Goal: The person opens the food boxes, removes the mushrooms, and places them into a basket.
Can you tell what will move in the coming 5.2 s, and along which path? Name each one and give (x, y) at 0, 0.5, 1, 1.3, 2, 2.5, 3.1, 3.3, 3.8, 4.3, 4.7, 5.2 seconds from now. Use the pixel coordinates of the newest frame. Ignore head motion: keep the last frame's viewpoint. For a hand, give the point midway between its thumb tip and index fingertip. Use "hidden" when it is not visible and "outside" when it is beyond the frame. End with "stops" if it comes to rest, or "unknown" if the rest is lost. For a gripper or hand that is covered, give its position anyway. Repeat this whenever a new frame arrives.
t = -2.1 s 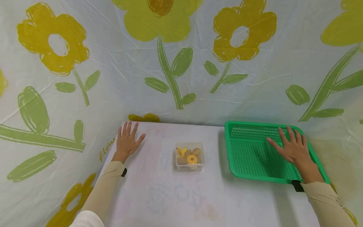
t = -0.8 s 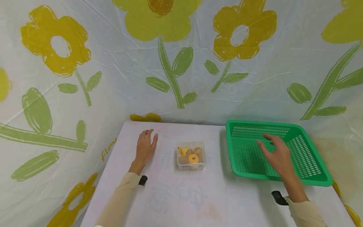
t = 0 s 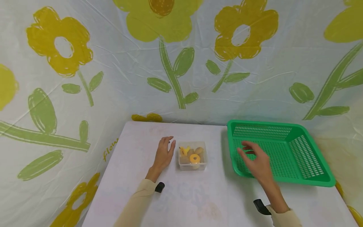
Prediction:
left hand: (180, 140) (186, 143) (187, 145) (188, 148) (190, 156) (190, 156) (190, 156) (190, 156) (189, 156) (187, 148) stops
right hand: (247, 147) (229, 155) (208, 170) (201, 171) (200, 166) (199, 164) (199, 164) (199, 163) (203, 158) (212, 148) (212, 140) (211, 130)

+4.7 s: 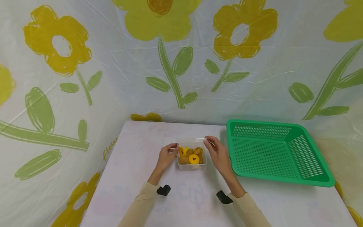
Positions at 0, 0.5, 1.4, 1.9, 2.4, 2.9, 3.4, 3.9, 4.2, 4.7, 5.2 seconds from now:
small yellow mushroom: (194, 160) (194, 160) (194, 160) (194, 160) (194, 160) (194, 160) (193, 161) (197, 153) (205, 147) (221, 140) (237, 137)
right hand: (211, 140) (210, 130) (208, 127) (208, 129) (203, 138) (198, 152) (197, 157) (204, 150) (212, 145) (230, 139) (245, 136)

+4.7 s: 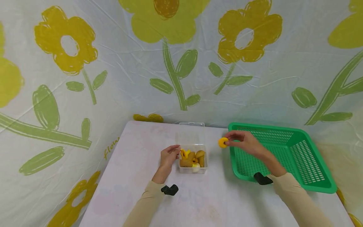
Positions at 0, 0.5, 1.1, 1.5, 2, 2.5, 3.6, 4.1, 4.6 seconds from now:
small yellow mushroom: (223, 143) (239, 139) (241, 145) (237, 149) stops
right hand: (232, 141) (247, 139) (250, 144) (245, 149) (243, 143) (237, 138) (202, 145) (189, 152) (194, 151)

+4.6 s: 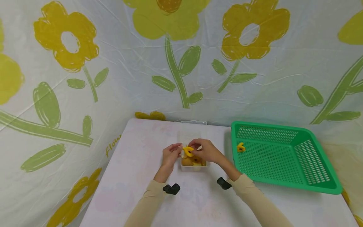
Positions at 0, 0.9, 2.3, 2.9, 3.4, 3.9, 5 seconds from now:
small yellow mushroom: (189, 151) (213, 141) (251, 146) (250, 149) (256, 151) stops
right hand: (196, 150) (221, 141) (259, 145) (257, 148) (250, 143) (238, 141) (206, 153)

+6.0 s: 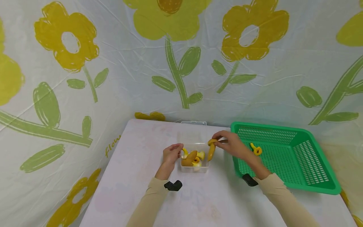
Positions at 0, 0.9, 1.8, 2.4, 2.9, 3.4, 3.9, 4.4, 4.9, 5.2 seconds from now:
large brown mushroom: (212, 149) (243, 142) (244, 155) (240, 158) (244, 160) stops
right hand: (219, 142) (255, 137) (253, 151) (250, 153) (247, 145) (237, 140) (222, 142) (207, 149) (197, 156) (197, 158)

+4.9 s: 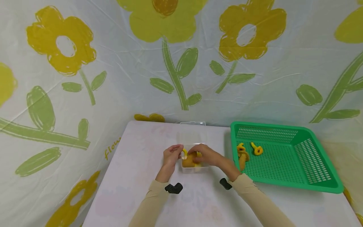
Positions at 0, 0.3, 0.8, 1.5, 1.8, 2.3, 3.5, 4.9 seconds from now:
large brown mushroom: (189, 160) (190, 160) (193, 159) (211, 150) (219, 145) (237, 140) (260, 157) (260, 162)
right hand: (197, 157) (197, 159) (201, 159) (221, 151) (229, 147) (245, 142) (268, 159) (260, 150)

